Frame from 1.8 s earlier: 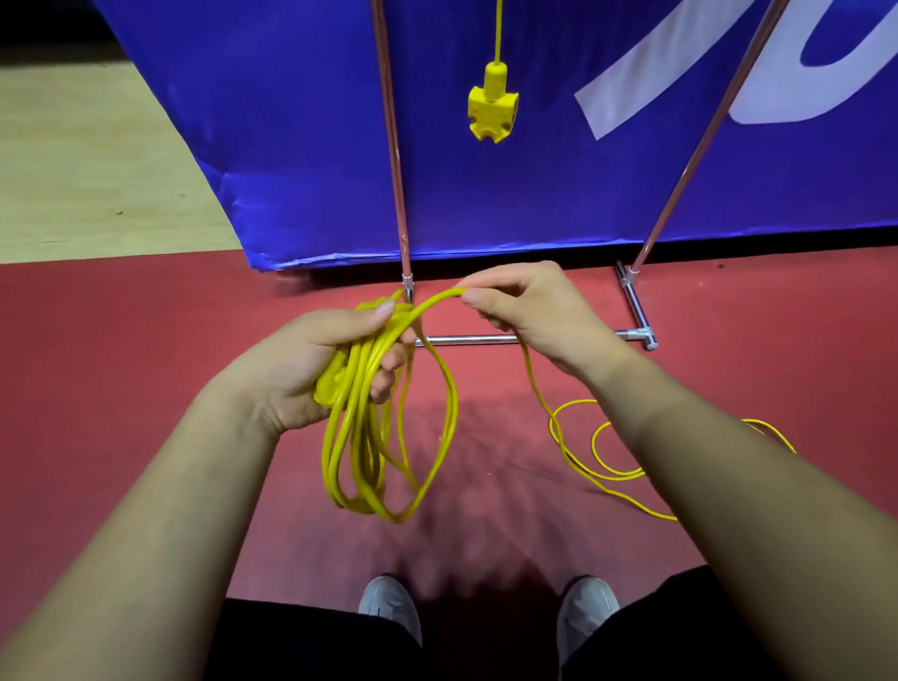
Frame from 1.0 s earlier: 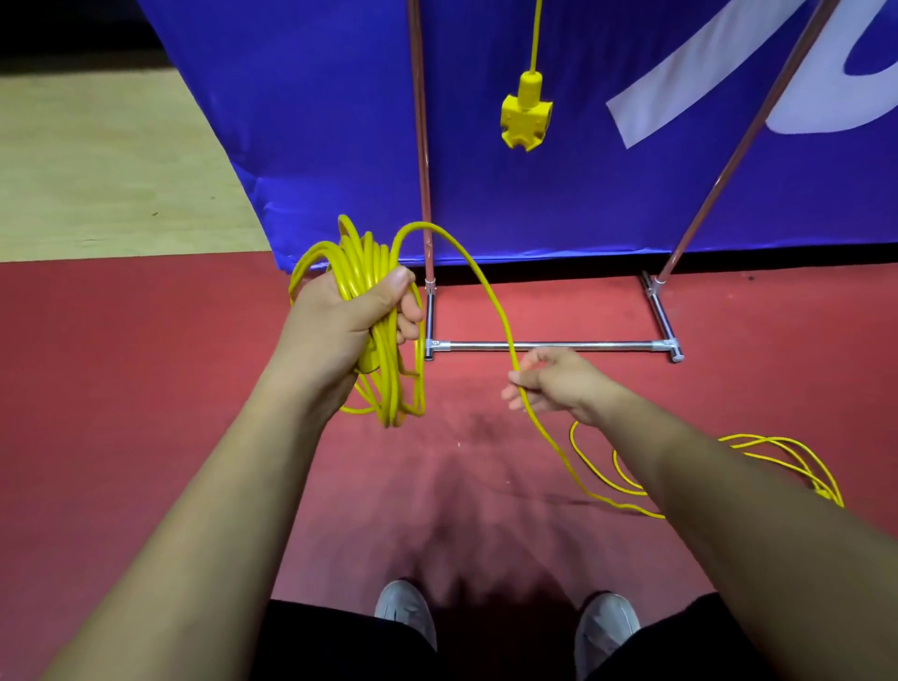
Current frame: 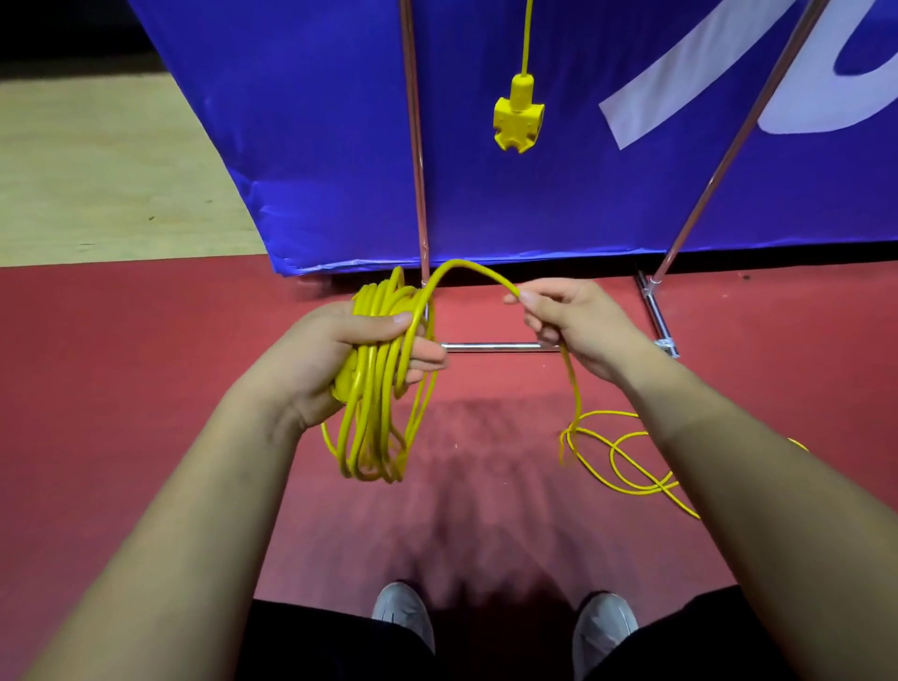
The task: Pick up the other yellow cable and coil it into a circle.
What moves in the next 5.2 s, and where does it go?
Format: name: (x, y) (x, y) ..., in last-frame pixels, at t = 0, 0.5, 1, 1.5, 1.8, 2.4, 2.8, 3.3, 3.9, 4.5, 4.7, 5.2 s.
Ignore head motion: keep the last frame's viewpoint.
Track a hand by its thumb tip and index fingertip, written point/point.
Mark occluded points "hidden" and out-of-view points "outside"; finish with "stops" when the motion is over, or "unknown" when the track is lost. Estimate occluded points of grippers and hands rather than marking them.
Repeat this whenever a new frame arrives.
yellow extension cable: (382, 372) (400, 402) (386, 410) (420, 376) (396, 402) (367, 342) (359, 340) (399, 362) (398, 394) (380, 402) (402, 412) (369, 401)
left hand: (413, 325)/(428, 336) (431, 337)/(446, 348) (431, 383)/(439, 380) (430, 336)/(433, 336) (424, 336)/(447, 343) (353, 284)/(366, 279) (391, 310)/(399, 300) (403, 308)/(410, 302) (412, 319)/(438, 330) (416, 328)/(434, 350) (425, 335)/(438, 349) (408, 331)/(420, 348)
right hand: (519, 297)/(505, 303) (448, 333)/(443, 343) (519, 314)/(517, 314) (483, 327)/(478, 314) (480, 322)/(473, 322) (543, 387)/(549, 393) (454, 380)/(459, 394) (515, 361)/(508, 369) (472, 323)/(479, 314) (520, 325)/(513, 321) (462, 329)/(454, 325) (515, 325)/(506, 327)

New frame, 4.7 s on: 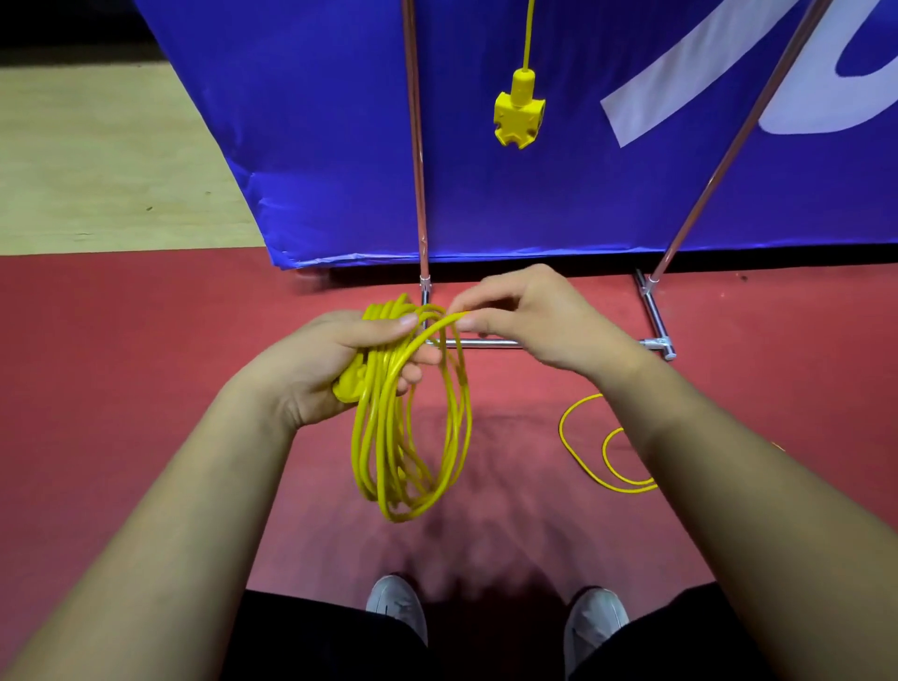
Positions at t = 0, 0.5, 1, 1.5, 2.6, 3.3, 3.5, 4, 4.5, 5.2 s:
yellow extension cable: (397, 404) (365, 394) (394, 392) (407, 388) (358, 347) (381, 375) (404, 384) (377, 375) (388, 349) (408, 393)
left hand: (422, 328)/(434, 342) (404, 324)/(416, 342) (404, 309)/(431, 334) (425, 344)/(444, 338) (407, 320)/(418, 324) (402, 330)/(425, 333) (426, 332)/(429, 343) (409, 301)/(422, 327) (383, 289)/(382, 291) (433, 340)/(450, 343)
right hand: (458, 323)/(450, 320) (511, 321)/(503, 322) (503, 282)/(489, 276) (489, 304)/(472, 298) (440, 379)/(436, 393) (487, 311)/(488, 309) (439, 316)/(442, 316) (502, 314)/(497, 309) (506, 377)/(517, 383) (496, 289)/(493, 287)

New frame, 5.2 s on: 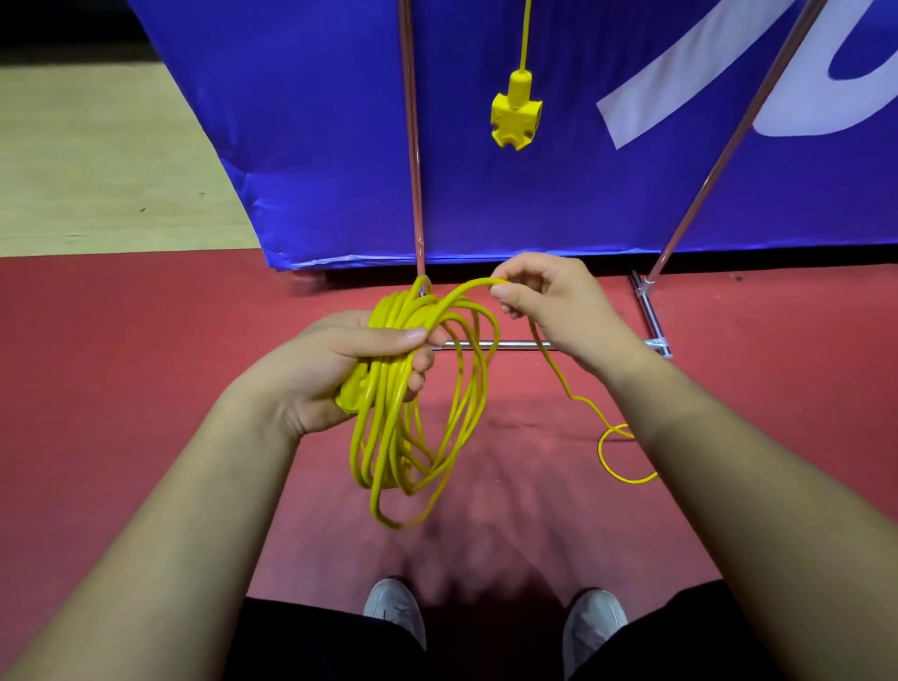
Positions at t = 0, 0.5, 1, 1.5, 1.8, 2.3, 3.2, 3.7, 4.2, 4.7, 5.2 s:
yellow extension cable: (407, 396) (418, 379) (357, 325) (415, 371) (425, 380) (410, 392) (398, 365) (404, 379) (415, 425) (395, 353) (363, 352)
left hand: (433, 343)/(449, 345) (432, 325)/(439, 322) (375, 269)/(386, 259) (433, 327)/(448, 325) (437, 337)/(459, 336) (430, 356)/(462, 353) (422, 325)/(425, 309) (422, 313)/(427, 306) (444, 348)/(447, 348) (386, 279)/(396, 283) (406, 319)/(417, 314)
right hand: (495, 290)/(492, 289) (504, 321)/(511, 333) (487, 378)/(499, 381) (460, 305)/(465, 312) (509, 348)/(501, 343) (510, 303)/(515, 300) (526, 301)/(517, 309) (480, 338)/(478, 342) (481, 311)/(474, 304) (537, 376)/(549, 383) (455, 377)/(458, 388)

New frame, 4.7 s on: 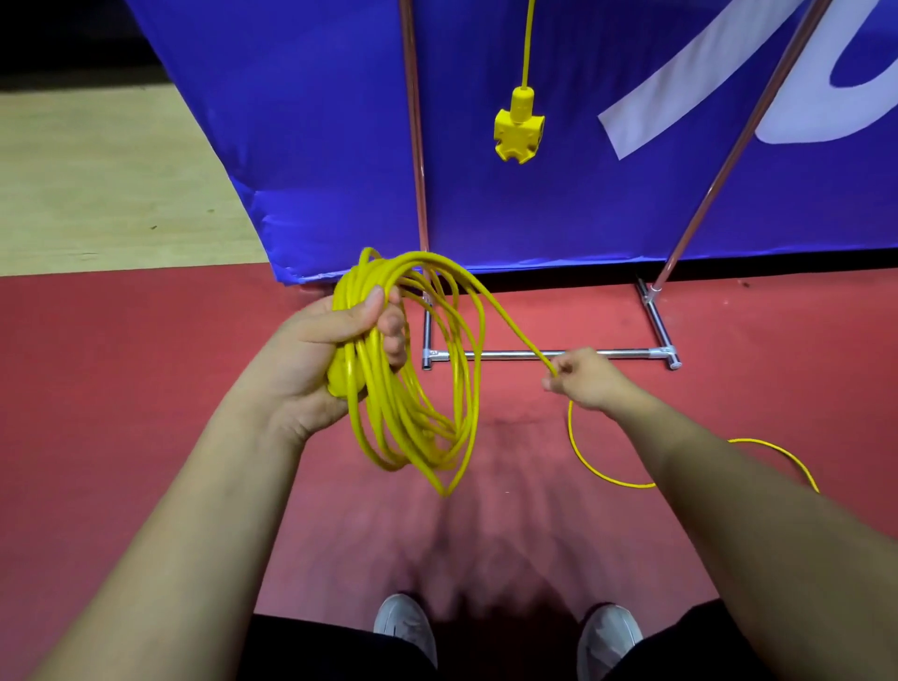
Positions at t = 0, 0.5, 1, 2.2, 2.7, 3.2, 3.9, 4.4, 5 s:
yellow extension cable: (403, 368) (372, 368) (401, 397) (396, 420) (413, 414) (380, 378) (398, 371) (391, 395) (402, 392)
left hand: (395, 298)/(405, 300) (414, 334)/(425, 329) (419, 338)/(434, 344) (410, 336)/(437, 351) (442, 364)/(438, 365) (365, 282)/(384, 290) (441, 373)/(448, 369) (412, 359)/(434, 360) (433, 351)/(429, 339)
right hand: (545, 387)/(557, 394) (464, 391)/(467, 402) (530, 341)/(529, 341) (499, 335)/(490, 327) (482, 358)/(484, 352) (522, 397)/(521, 402) (462, 343)/(458, 351) (515, 324)/(516, 321) (471, 383)/(471, 383)

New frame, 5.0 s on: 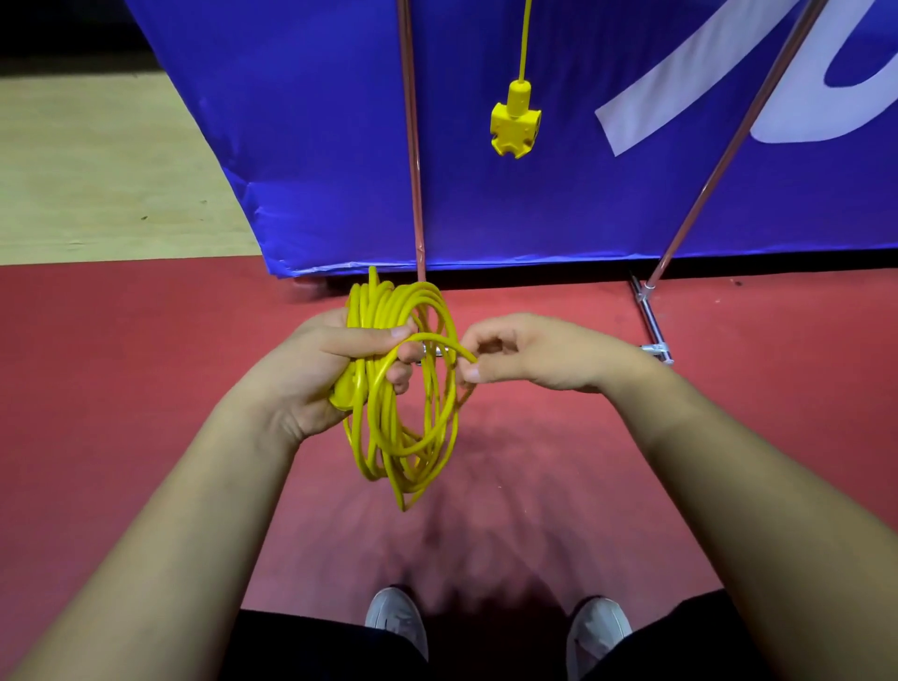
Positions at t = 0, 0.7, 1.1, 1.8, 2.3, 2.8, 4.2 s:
yellow extension cable: (396, 385) (390, 423) (382, 392) (401, 441) (447, 406) (393, 402) (409, 389)
left hand: (426, 344)/(423, 332) (427, 354)/(428, 359) (407, 356)/(402, 348) (414, 447)/(401, 447) (444, 389)/(430, 330) (398, 375)/(396, 355) (412, 346)/(402, 340)
right hand: (464, 377)/(464, 377) (442, 333)/(436, 340) (511, 355)/(501, 361) (444, 414)/(406, 357) (473, 362)/(489, 353) (523, 374)/(534, 373) (452, 352)/(454, 359)

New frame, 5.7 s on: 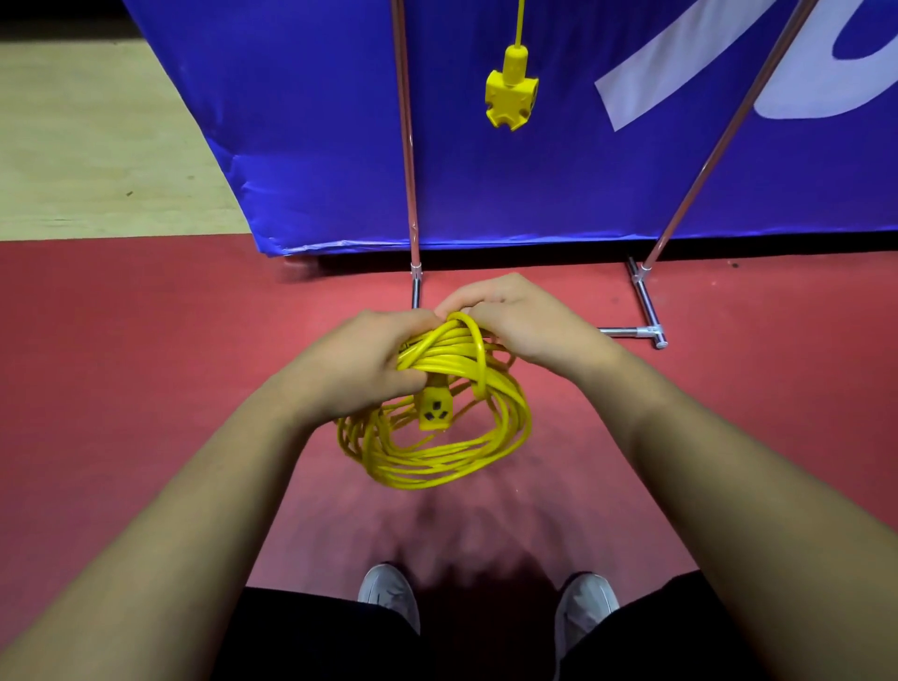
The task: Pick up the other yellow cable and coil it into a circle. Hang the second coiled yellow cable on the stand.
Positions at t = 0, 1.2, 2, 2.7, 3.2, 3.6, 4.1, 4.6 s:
yellow extension cable: (438, 403) (395, 349) (452, 391) (500, 308) (508, 56) hidden hidden outside
left hand: (421, 378)/(449, 339) (378, 309)/(366, 293) (457, 336)/(475, 279) (467, 279)/(480, 220) (476, 17)/outside unknown
right hand: (461, 318)/(436, 328) (457, 349)/(484, 348) (513, 306)/(464, 261) (525, 250)/(536, 253) (563, 22)/outside unknown

